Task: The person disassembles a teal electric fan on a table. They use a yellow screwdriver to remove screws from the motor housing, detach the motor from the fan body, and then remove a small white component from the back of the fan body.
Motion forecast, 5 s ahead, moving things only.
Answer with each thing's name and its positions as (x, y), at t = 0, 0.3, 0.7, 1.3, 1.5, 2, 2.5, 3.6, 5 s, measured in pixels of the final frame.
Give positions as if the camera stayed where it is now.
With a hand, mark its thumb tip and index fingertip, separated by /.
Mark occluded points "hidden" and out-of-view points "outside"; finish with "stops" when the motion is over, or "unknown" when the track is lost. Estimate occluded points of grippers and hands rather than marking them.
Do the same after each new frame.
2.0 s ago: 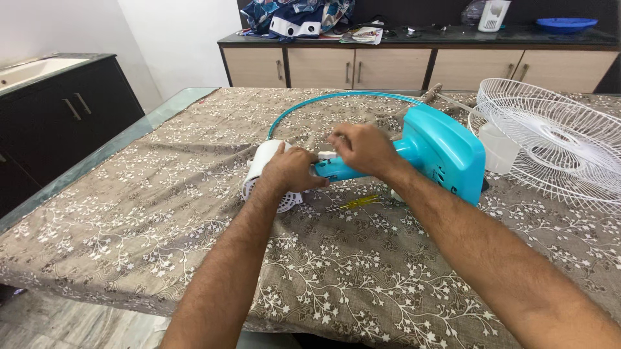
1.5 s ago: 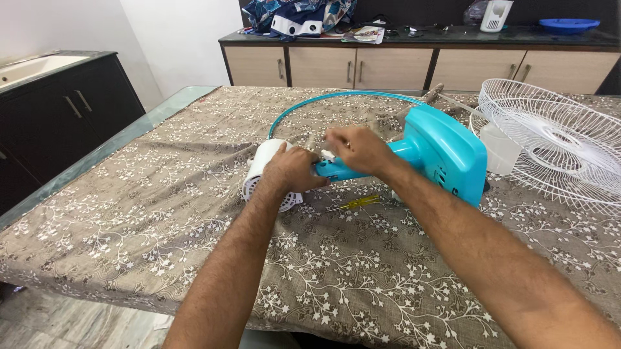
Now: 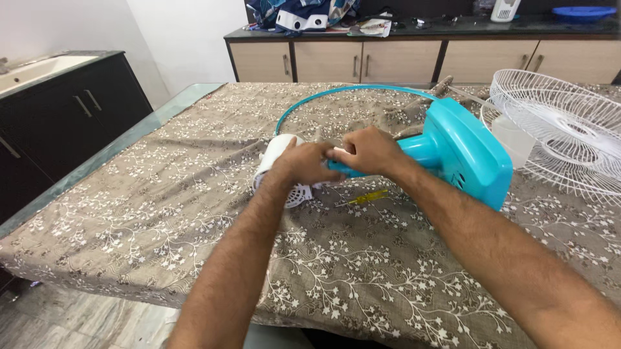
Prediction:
left hand: (341, 180)/(334, 154) (349, 150)/(341, 147) (336, 160)/(350, 149) (336, 154)/(345, 144) (343, 157)/(339, 152) (346, 140)/(350, 129) (337, 159)/(346, 145) (343, 156)/(347, 145) (347, 138)/(337, 163)
right hand: (333, 155)/(354, 155) (357, 181)/(349, 151) stops

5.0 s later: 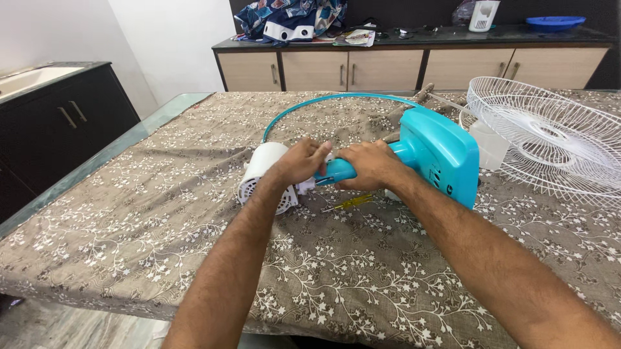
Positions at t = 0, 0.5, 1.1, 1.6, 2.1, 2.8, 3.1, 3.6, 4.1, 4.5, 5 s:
teal fan body with white motor: (390, 157) (390, 155) (390, 156) (383, 158) (387, 160) (367, 121) (371, 127) stops
white wing knob: (329, 157) (329, 157) (328, 156) hidden hidden (315, 151) (325, 156) (323, 160) stops
left hand: (331, 145)/(323, 170) (333, 148)/(326, 162) (323, 158)/(315, 156) (319, 189)/(314, 166) (314, 191)/(310, 170) (321, 170)/(304, 150) (321, 164)/(311, 151) (314, 161)/(311, 156) (314, 157)/(310, 155) stops
right hand: (342, 190)/(339, 161) (341, 189)/(339, 161) (339, 189)/(337, 161) (322, 161)/(313, 156) (320, 167)/(322, 159) (314, 156)/(324, 152) (320, 162)/(332, 161) (324, 169)/(331, 171) (312, 183)/(312, 172) (328, 180)/(336, 171) (315, 201)/(316, 191)

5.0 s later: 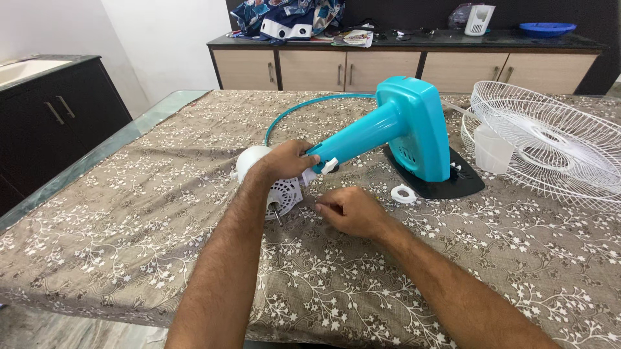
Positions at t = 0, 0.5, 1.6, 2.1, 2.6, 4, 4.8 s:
left hand: (317, 160)/(313, 158) (316, 160)/(313, 158) (318, 162)/(315, 156) (318, 161)/(313, 159) (317, 161)/(313, 159) (319, 161)/(315, 162) (334, 171)/(317, 153)
right hand: (319, 205)/(320, 195) (322, 195)/(326, 182) (315, 201)/(318, 172) (317, 197)/(324, 172) (318, 194)/(331, 170) (325, 169)/(335, 169) (329, 173)/(339, 170)

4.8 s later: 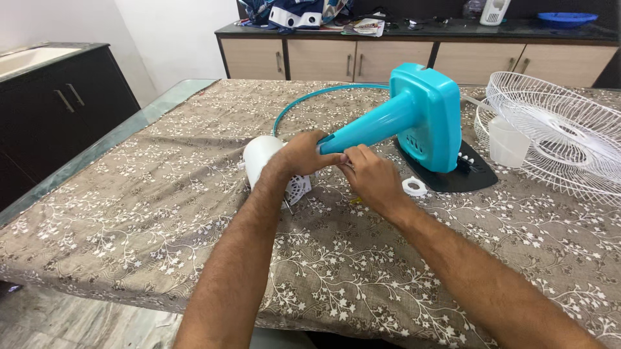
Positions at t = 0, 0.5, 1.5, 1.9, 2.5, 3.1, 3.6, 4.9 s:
white wing knob: (344, 158) hidden hidden (342, 156) (340, 157) (348, 154) (350, 148) (344, 129)
left hand: (344, 160)/(326, 142) (340, 158)/(328, 144) (336, 164)/(328, 147) (337, 165)/(329, 149) (326, 165)/(328, 145) (341, 165)/(328, 151) (337, 163)/(331, 149) (321, 178)/(306, 134)
right hand: (338, 162)/(348, 159) (344, 150)/(334, 175) (344, 147)/(347, 172) (347, 166)/(353, 164) (343, 152)/(333, 171) (344, 162)/(360, 155) (339, 155)/(342, 172) (367, 121)/(370, 128)

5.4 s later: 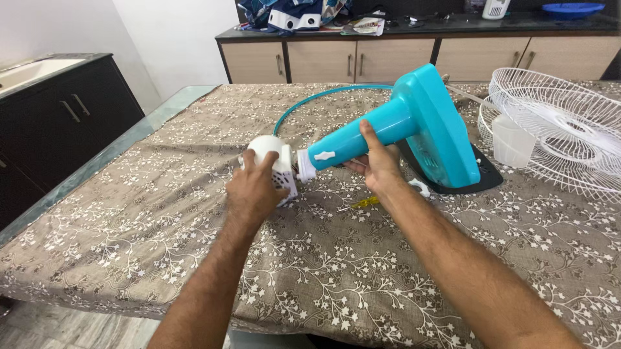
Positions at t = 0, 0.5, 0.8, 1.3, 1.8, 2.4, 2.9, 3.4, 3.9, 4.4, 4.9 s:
teal fan body with white motor: (374, 131) (377, 129) (379, 125) (368, 105) (345, 107) (347, 117) (336, 128) (320, 141) (313, 152) stops
small white cylindrical capacitor: hidden hidden (419, 149) (419, 149) (419, 149) (419, 149) (419, 149) (419, 149) (419, 149) (419, 149) (409, 161)
left hand: (286, 195)/(273, 157) (285, 173)/(274, 145) (292, 157)/(284, 130) (295, 145)/(279, 121) (374, 174)/(365, 156) (300, 178)/(281, 145) (274, 169)/(257, 141) (342, 172)/(322, 143) (305, 187)/(307, 166) (305, 192)/(307, 184) (306, 194)/(307, 184)
right hand: (365, 125)/(366, 132) (368, 122)/(368, 128) (370, 117)/(370, 125) (324, 143)/(325, 147) (428, 97)/(455, 79) (382, 125)/(422, 82) (355, 159)/(364, 151) (321, 202)/(326, 176) (363, 177)/(362, 172) (410, 181)/(427, 165) (400, 178)/(402, 150)

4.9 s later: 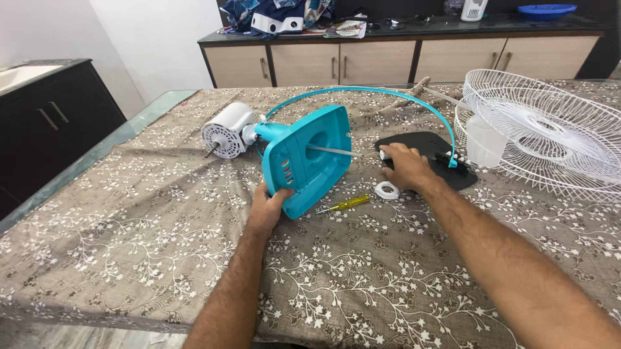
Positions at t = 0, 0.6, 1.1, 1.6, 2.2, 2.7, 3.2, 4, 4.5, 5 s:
teal fan body with white motor: (292, 150) (292, 148) (296, 151) (297, 149) (295, 148) (293, 149) (297, 159) (299, 160) (293, 168) (282, 157)
small white cylindrical capacitor: (385, 155) (343, 168) (347, 182) (358, 190) (358, 190) (358, 191) (357, 192) (365, 187) (343, 167) (326, 160)
left hand: (290, 191)/(290, 181) (287, 175)/(268, 141) (270, 125)/(284, 138) (289, 141)/(296, 140) (303, 139)/(299, 126) (290, 142)/(297, 129) (305, 135)/(297, 110) (306, 140)/(305, 116) (301, 149)/(302, 124) (326, 177)/(313, 153)
right hand: (382, 173)/(384, 146) (341, 162)/(347, 167) (341, 170)/(342, 165) (352, 167)/(353, 144) (321, 152)/(320, 152) (319, 160)/(325, 144) (357, 192)/(355, 185) (354, 198)/(362, 187) (322, 177)/(332, 170) (323, 166)/(321, 152)

